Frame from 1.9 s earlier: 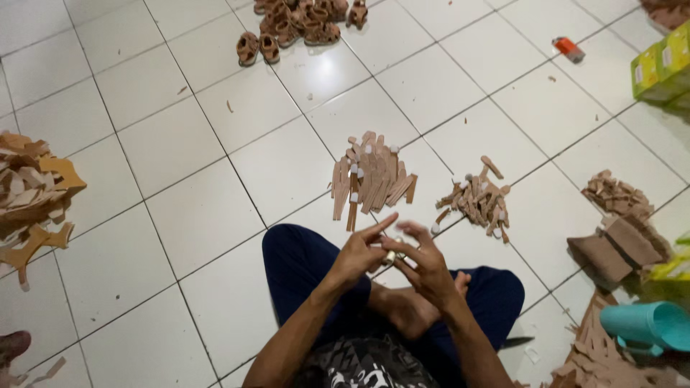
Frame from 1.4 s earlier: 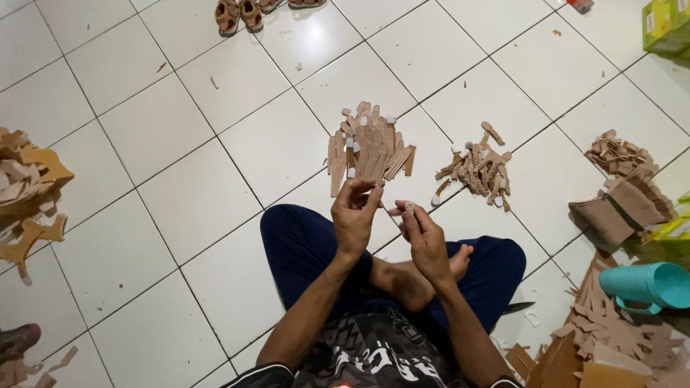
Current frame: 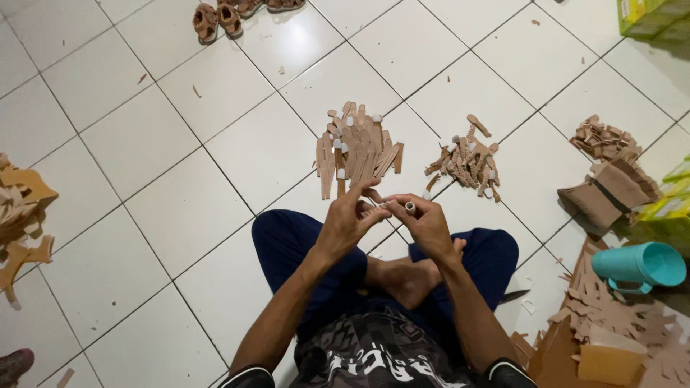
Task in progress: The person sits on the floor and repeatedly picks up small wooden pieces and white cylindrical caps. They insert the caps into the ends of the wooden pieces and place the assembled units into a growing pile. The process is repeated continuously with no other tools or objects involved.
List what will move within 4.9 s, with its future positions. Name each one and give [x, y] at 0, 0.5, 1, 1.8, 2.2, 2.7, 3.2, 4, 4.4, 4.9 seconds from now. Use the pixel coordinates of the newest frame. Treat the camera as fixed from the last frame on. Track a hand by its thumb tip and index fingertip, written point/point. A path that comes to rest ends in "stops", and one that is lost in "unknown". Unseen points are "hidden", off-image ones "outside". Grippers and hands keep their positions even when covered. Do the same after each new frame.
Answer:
small white tube spool: [410, 207] [400, 206] [403, 217] [434, 225] [432, 233] [471, 221] [447, 197] [406, 210] [424, 215] [419, 209]
brown strap with white tip: [399, 157] [399, 157] [399, 157] [399, 157] [399, 157] [421, 128] [383, 195] stops
left hand: [385, 214]/[373, 182] [370, 193]/[378, 191] [383, 201]/[386, 200] [361, 222]/[360, 214] [404, 157]/[399, 150] [431, 110]/[420, 114] [388, 195]/[390, 193] [374, 216]/[372, 202] [382, 204]/[382, 195] [382, 208]/[381, 205]
right hand: [393, 203]/[389, 194] [387, 209]/[386, 201] [389, 217]/[389, 213] [421, 215]/[418, 219] [419, 223]/[415, 242] [459, 213]/[454, 229] [428, 187]/[427, 186] [383, 205]/[388, 202] [397, 207]/[396, 202] [398, 205]/[390, 206]

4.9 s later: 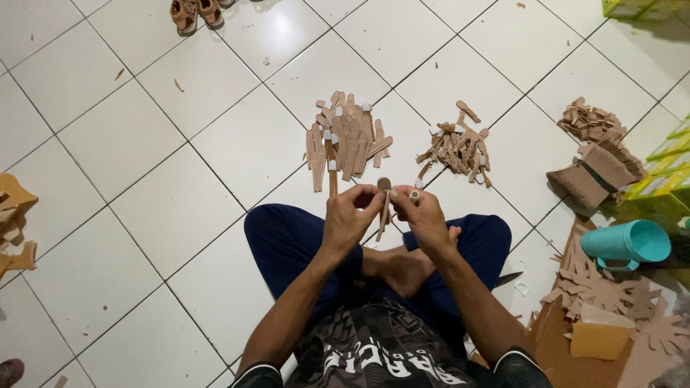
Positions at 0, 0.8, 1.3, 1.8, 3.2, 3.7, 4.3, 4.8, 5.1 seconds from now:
small white tube spool: [414, 196] [408, 201] [412, 198] [415, 197] [403, 206] [403, 204] stops
left hand: [381, 196]/[379, 193] [378, 198]/[376, 196] [384, 194]/[384, 191] [381, 204]/[384, 202] [374, 199]/[375, 197] [373, 202]/[377, 206] [369, 195]/[371, 197] [369, 201]/[363, 196] [367, 195]/[368, 196]
right hand: [395, 193]/[387, 195] [389, 199]/[387, 199] [390, 191]/[387, 189] [393, 191]/[387, 193] [383, 201]/[380, 195] [384, 206]/[383, 198] [379, 202]/[378, 196] [378, 205]/[373, 202] [381, 198]/[377, 195]

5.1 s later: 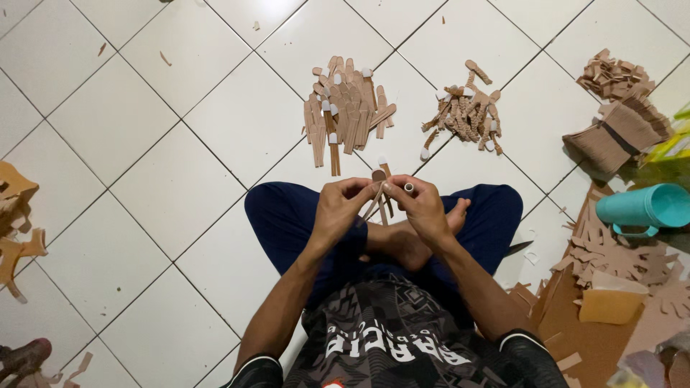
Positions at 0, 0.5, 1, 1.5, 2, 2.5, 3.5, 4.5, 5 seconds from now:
small white tube spool: [409, 189] [403, 197] [398, 203] [400, 195] [412, 183] [405, 183] [388, 193] [395, 188] [396, 186]
left hand: [374, 188]/[375, 187] [373, 187]/[374, 184] [367, 187]/[374, 190] [364, 180]/[375, 185] [375, 183]/[373, 170] [374, 191]/[374, 184] [361, 182]/[370, 189] [368, 181]/[371, 184] [366, 183]/[368, 182]
right hand: [389, 188]/[384, 185] [383, 190]/[382, 182] [383, 192]/[385, 183] [381, 184]/[384, 174] [386, 178]/[381, 173] [382, 180]/[380, 175] [377, 188]/[378, 177] [376, 182]/[379, 171] [377, 182]/[377, 174]

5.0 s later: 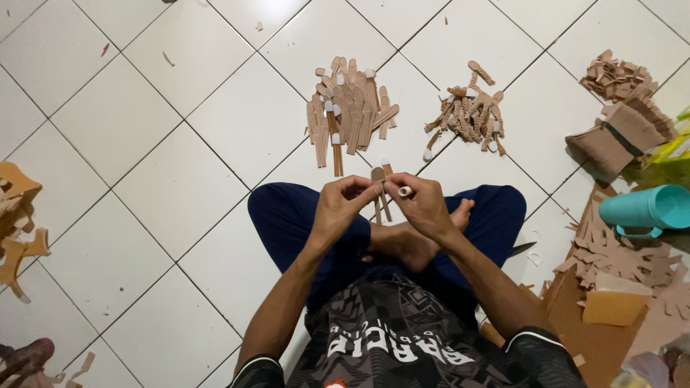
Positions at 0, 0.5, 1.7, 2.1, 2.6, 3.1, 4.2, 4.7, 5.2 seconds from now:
small white tube spool: [404, 192] [408, 187] [403, 195] [408, 191] [412, 185] [426, 187] [418, 183] [417, 182] [437, 180]
tan slit strap with rounded head: [379, 191] [384, 194] [373, 192] [377, 195] [379, 191] [392, 190] [395, 190] [393, 187] [340, 154]
left hand: [377, 190]/[378, 188] [377, 190]/[372, 186] [372, 191]/[373, 190] [372, 191]/[371, 191] [377, 186]/[376, 185] [385, 184]/[389, 185] [387, 189]/[389, 187] [389, 189]/[390, 184] [326, 154]/[330, 156]
right hand: [387, 188]/[386, 181] [389, 193]/[384, 195] [386, 192]/[388, 184] [384, 193]/[382, 187] [387, 185]/[381, 186] [398, 184]/[391, 188] [401, 188]/[402, 189] [402, 186]/[396, 186] [427, 178]/[434, 188]

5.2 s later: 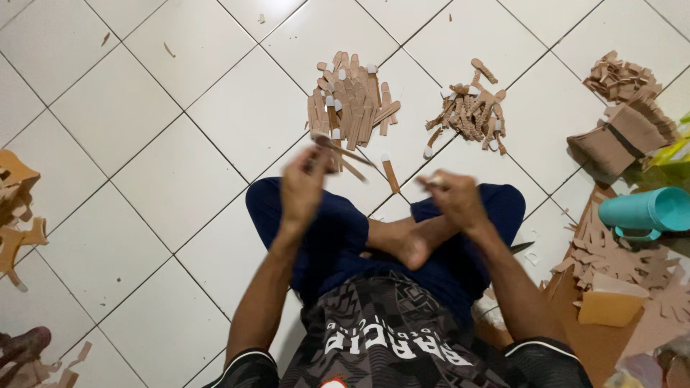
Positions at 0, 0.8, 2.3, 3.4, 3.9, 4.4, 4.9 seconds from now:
small white tube spool: [434, 180] [420, 185] [410, 184] [412, 178] [412, 179] [408, 175] [421, 179]
tan slit strap with rounded head: [339, 152] [389, 186] [382, 182] [384, 179] [384, 179] [381, 177] [381, 173]
left hand: [325, 152]/[330, 153] [385, 186]/[381, 186] [379, 192]/[381, 187] [384, 189]/[381, 184] [377, 182]/[376, 178] [378, 180]/[380, 174] [372, 177]/[375, 171]
right hand: [425, 177]/[431, 187] [397, 183]/[392, 180] [390, 186]/[388, 181] [392, 181]/[391, 178] [390, 182]/[388, 177] [388, 177]/[383, 175] [399, 171]/[394, 160]

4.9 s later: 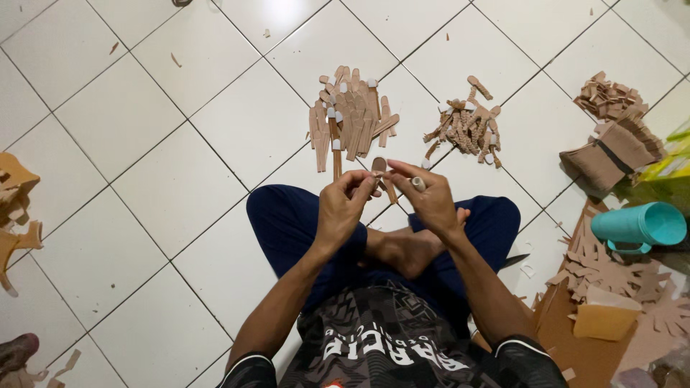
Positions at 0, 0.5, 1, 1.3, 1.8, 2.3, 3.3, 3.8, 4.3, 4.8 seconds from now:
small white tube spool: [418, 183] [406, 180] [407, 179] [412, 181] [403, 190] [413, 179] [442, 161] [515, 146] [420, 183] [419, 184]
tan slit strap with rounded head: [381, 177] [383, 171] [384, 171] [391, 174] [387, 183] [392, 176] [380, 173] [365, 165] [387, 173] [388, 175]
left hand: [372, 180]/[375, 175] [378, 176]/[380, 171] [381, 177]/[381, 173] [386, 180]/[386, 175] [387, 183]/[390, 188] [386, 185]/[381, 165] [376, 180]/[378, 179] [363, 173]/[364, 171] [385, 185]/[387, 182] [384, 186]/[385, 182]
right hand: [398, 175]/[393, 165] [387, 180]/[382, 174] [389, 180]/[386, 175] [392, 185]/[389, 178] [393, 189]/[397, 177] [397, 181]/[389, 176] [419, 160]/[414, 165] [499, 124]/[501, 124] [395, 183]/[393, 173] [394, 182]/[395, 174]

